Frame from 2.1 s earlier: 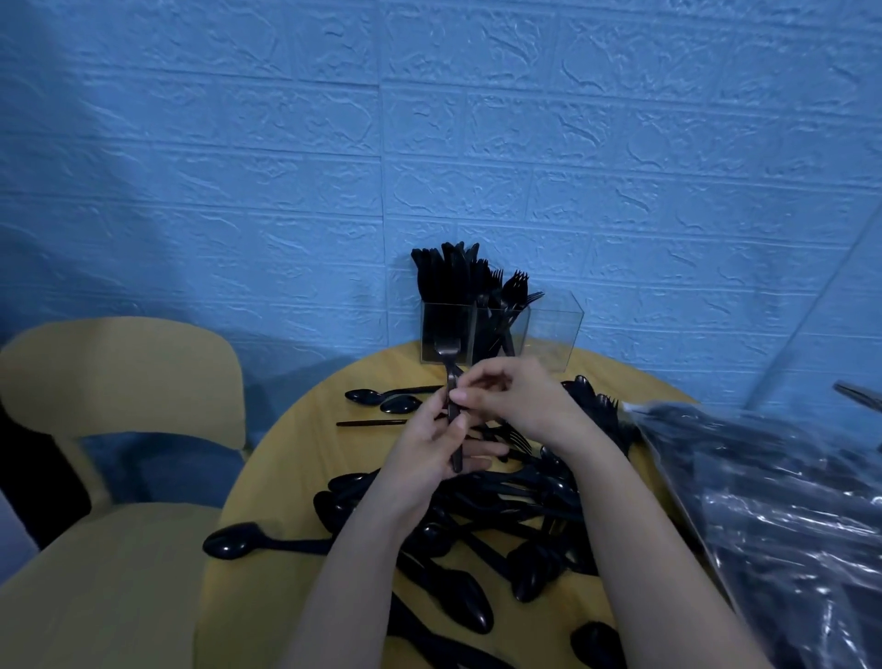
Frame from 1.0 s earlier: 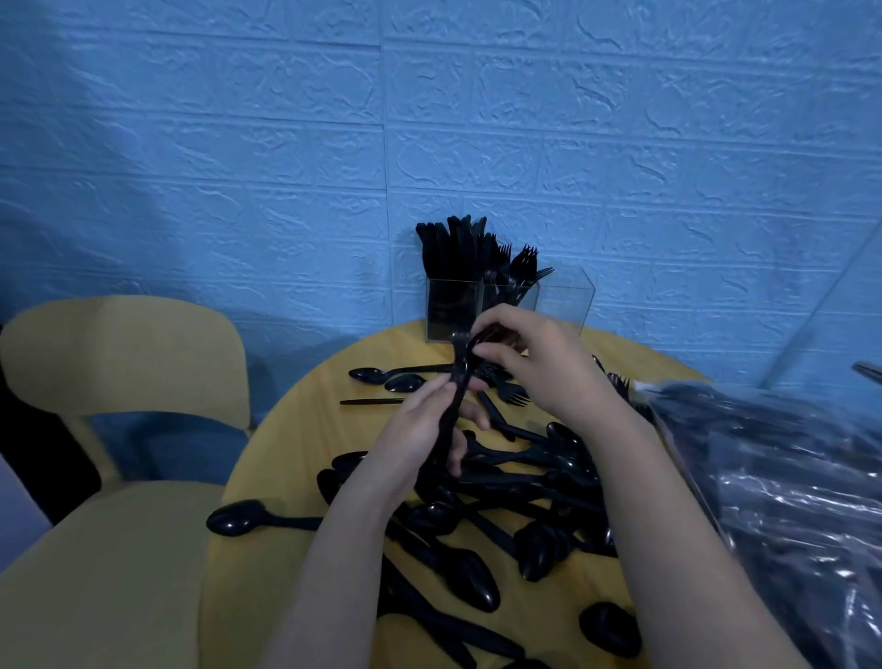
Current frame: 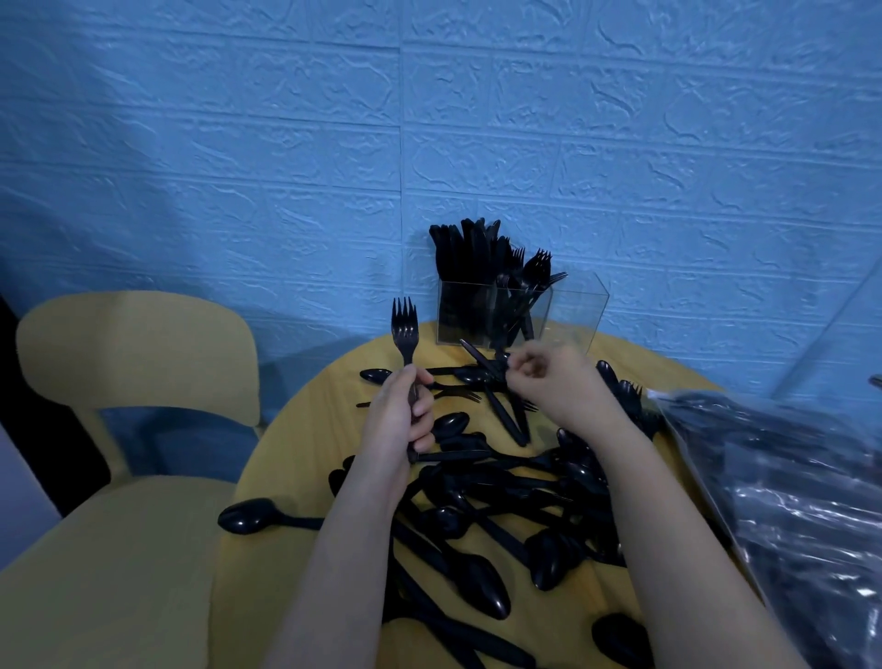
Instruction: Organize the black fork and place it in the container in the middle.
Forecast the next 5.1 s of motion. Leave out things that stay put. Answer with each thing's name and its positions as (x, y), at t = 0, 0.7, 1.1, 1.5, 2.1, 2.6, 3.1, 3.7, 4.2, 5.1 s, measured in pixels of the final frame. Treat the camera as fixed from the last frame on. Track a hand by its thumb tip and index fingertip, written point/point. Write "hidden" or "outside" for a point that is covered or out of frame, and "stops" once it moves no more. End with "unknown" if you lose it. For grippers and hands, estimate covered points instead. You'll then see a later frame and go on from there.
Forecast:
bunch of black plastic forks: (409, 375) (439, 388) (407, 376) (405, 372) (453, 393) (412, 375) (412, 376) (418, 372) (405, 373) (423, 375)
black plastic fork: hidden hidden hidden (502, 345) (460, 382) hidden hidden hidden hidden hidden
black plastic fork: hidden hidden hidden hidden hidden (505, 400) (488, 376) (423, 367) hidden hidden
black plastic fork: hidden hidden hidden hidden hidden hidden hidden hidden (534, 376) (554, 302)
left hand: (415, 369)/(435, 382) (440, 362)/(467, 386) (406, 359)/(432, 386) (411, 356)/(428, 385) (457, 372)/(469, 397) (426, 359)/(441, 378) (423, 361)/(440, 378) (422, 358)/(450, 370) (417, 354)/(429, 379) (434, 357)/(446, 382)
right hand: (506, 371)/(505, 372) (453, 377)/(455, 378) (469, 391)/(467, 382) (565, 315)/(557, 318) (488, 344)/(489, 336) (502, 417)/(510, 405) (506, 393)/(498, 396) (429, 392)/(438, 397) (521, 377)/(522, 374) (537, 319)/(535, 321)

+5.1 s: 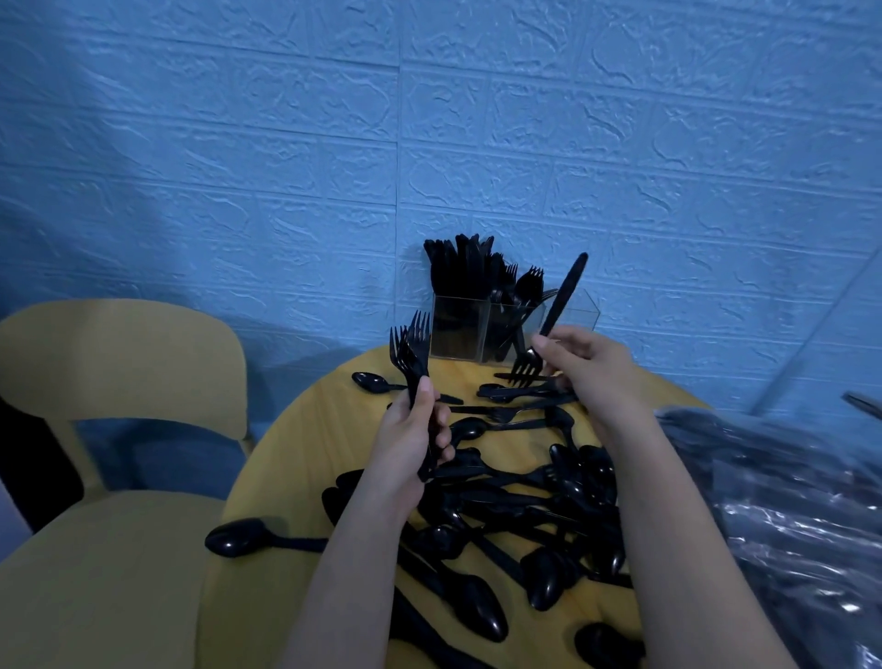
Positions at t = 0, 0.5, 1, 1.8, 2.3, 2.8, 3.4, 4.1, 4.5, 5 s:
bunch of black plastic forks: (419, 390) (417, 391) (417, 391) (459, 405) (432, 400) (452, 390) (544, 367) (557, 243) (517, 299) (520, 308)
black plastic fork: (550, 320) (495, 352) (428, 446) hidden hidden hidden hidden hidden hidden hidden
black plastic fork: hidden hidden hidden hidden (502, 406) (484, 391) hidden hidden hidden hidden
left hand: (431, 373)/(442, 398) (430, 372)/(449, 387) (433, 373)/(446, 389) (472, 388)/(483, 414) (449, 379)/(456, 406) (472, 382)/(497, 391) (562, 344)/(568, 389) (486, 310)/(505, 299) (494, 304)/(505, 298) (536, 384)/(546, 377)
right hand: (532, 336)/(530, 338) (463, 371)/(464, 374) (431, 394)/(447, 399) (517, 335)/(522, 331) (528, 402)/(513, 398) (478, 368)/(485, 374) (527, 325)/(537, 349) (564, 212)/(576, 218) (501, 274)/(519, 240) (574, 396)/(571, 387)

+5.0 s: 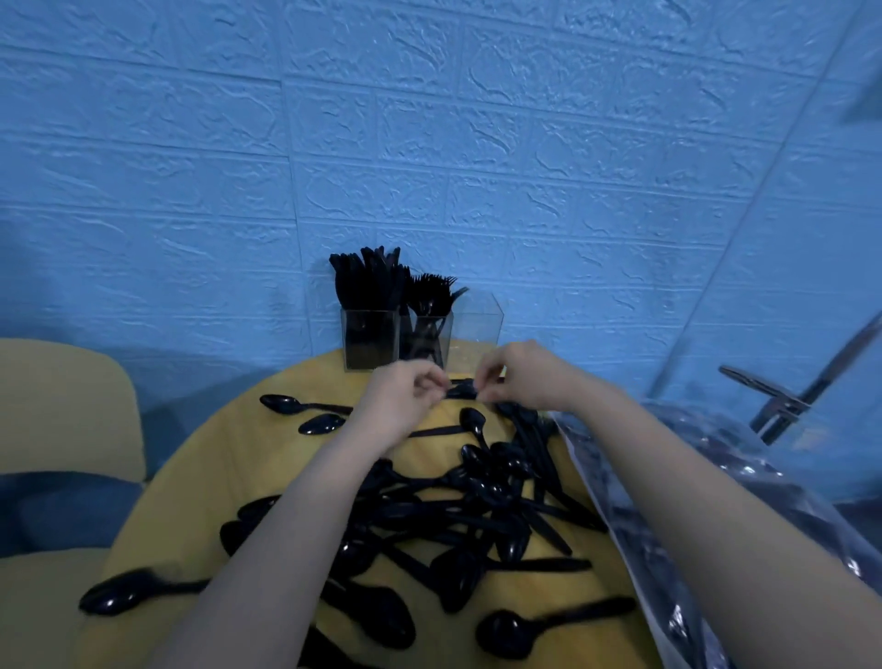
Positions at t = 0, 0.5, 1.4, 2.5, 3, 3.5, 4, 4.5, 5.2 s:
bunch of black plastic forks: hidden (425, 476) (407, 440) (419, 398) (421, 397) (368, 396) (368, 400) (376, 403) (369, 379)
black plastic fork: hidden hidden (511, 435) (482, 368) (427, 397) hidden hidden hidden hidden
black plastic fork: hidden hidden hidden hidden hidden hidden (443, 372) (476, 328) (427, 378)
left hand: (442, 389)/(451, 382) (429, 481)/(432, 461) (421, 436)/(417, 422) (430, 381)/(447, 368) (427, 370)/(445, 373) (371, 364)/(392, 367) (371, 368)/(393, 371) (381, 372)/(399, 376) (350, 353)/(381, 342)
right hand: (479, 397)/(477, 389) (512, 439)/(507, 436) (502, 439)/(509, 441) (485, 366)/(481, 370) (434, 387)/(422, 385) (448, 386)/(440, 376) (451, 372)/(448, 370) (466, 335)/(465, 340) (425, 374)/(419, 371)

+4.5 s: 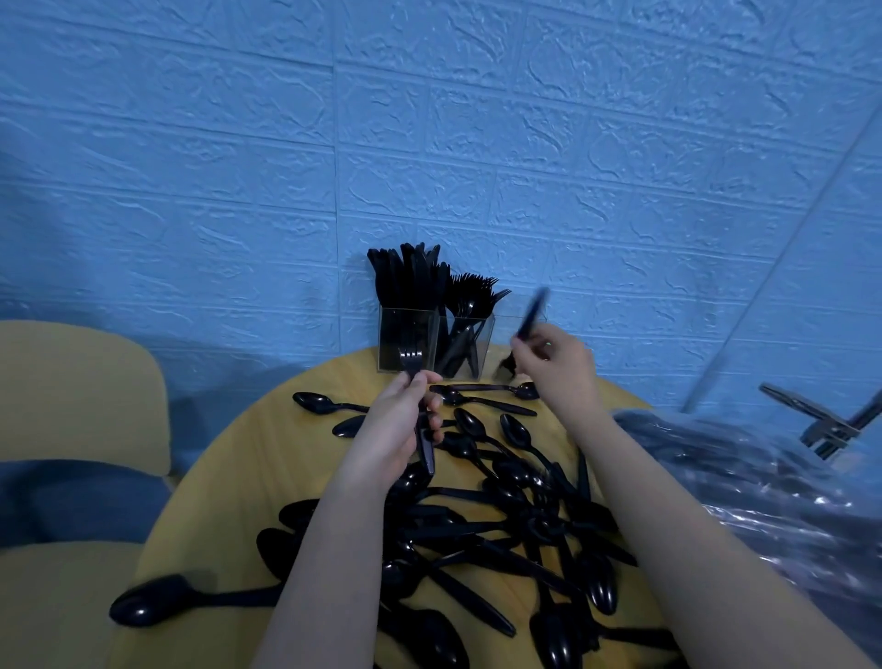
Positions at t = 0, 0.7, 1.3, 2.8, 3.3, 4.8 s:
bunch of black plastic forks: (419, 407) (413, 381) (411, 379) (455, 394) (475, 402) (444, 400)
black plastic fork: (524, 332) (476, 383) (451, 428) hidden hidden hidden
black plastic fork: hidden (583, 467) (583, 467) (583, 467) (583, 467) (521, 388)
left hand: (424, 374)/(444, 379) (394, 353)/(427, 343) (403, 350)/(427, 355) (460, 369)/(478, 381) (487, 375)/(501, 390) (459, 362)/(473, 375)
right hand: (513, 340)/(511, 345) (474, 379)/(467, 375) (440, 420)/(438, 411) (542, 437)/(536, 448) (590, 335)/(590, 334) (520, 372)/(521, 371)

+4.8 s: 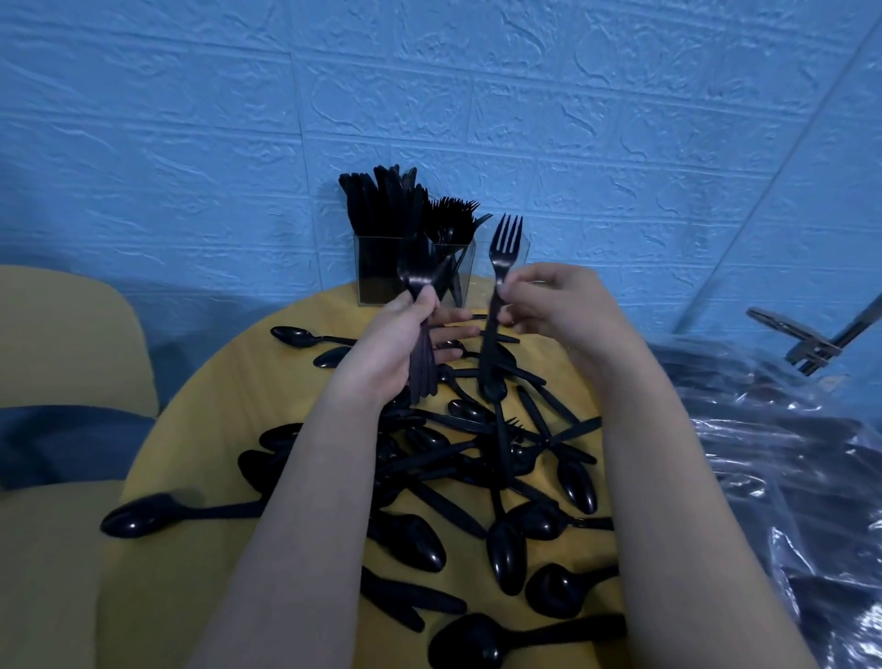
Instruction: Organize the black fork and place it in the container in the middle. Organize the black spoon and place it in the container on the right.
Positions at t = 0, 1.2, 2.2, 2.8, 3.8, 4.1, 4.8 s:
bunch of black plastic forks: (420, 324) (274, 384) (418, 320) (487, 322) (446, 234) (444, 250) (445, 254)
left hand: (435, 284)/(449, 297) (279, 347)/(290, 378) (458, 261)/(486, 311) (539, 313)/(540, 341) (422, 252)/(431, 229) (423, 269)/(432, 222) (414, 343)/(427, 311)
right hand: (497, 292)/(498, 290) (525, 398)/(528, 409) (534, 189)/(518, 175) (470, 290)/(497, 298) (435, 194)/(447, 181) (425, 207)/(427, 189) (505, 340)/(502, 330)

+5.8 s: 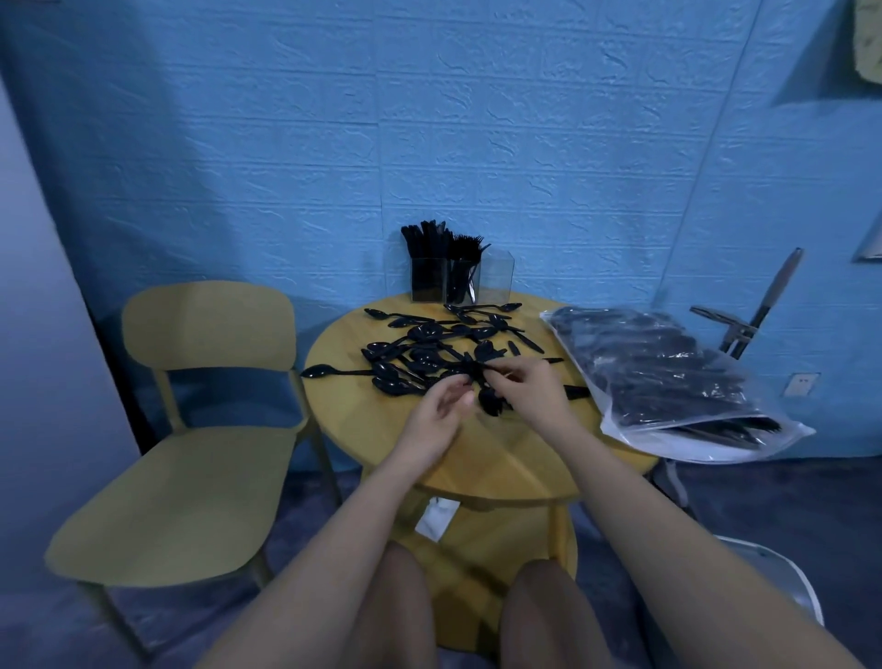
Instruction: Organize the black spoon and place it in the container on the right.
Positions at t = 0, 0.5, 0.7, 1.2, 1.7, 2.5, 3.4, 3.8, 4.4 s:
bunch of black plastic spoons: (471, 370) (452, 388) (445, 388) (446, 382) (439, 377) (437, 386) (445, 388) (437, 387) (437, 387)
black plastic spoon: (536, 400) (536, 400) (533, 399) (495, 370) (442, 373) hidden hidden hidden hidden
black plastic spoon: (541, 386) (541, 386) (541, 386) (541, 386) (541, 386) (535, 381) (456, 385) hidden hidden
left hand: (470, 395)/(468, 376) (455, 387)/(474, 386) (451, 386)/(468, 383) (452, 386)/(470, 381) (447, 374)/(465, 384) (444, 386)/(462, 389) (455, 387)/(475, 384) (445, 380)/(463, 387) (446, 378)/(463, 386)
right hand: (489, 369)/(482, 362) (507, 382)/(505, 369) (509, 402)/(510, 385) (480, 338)/(494, 353) (440, 353)/(436, 352) (510, 380)/(502, 364) (455, 354)/(457, 344) (458, 340)/(460, 326) (481, 364)/(486, 366)

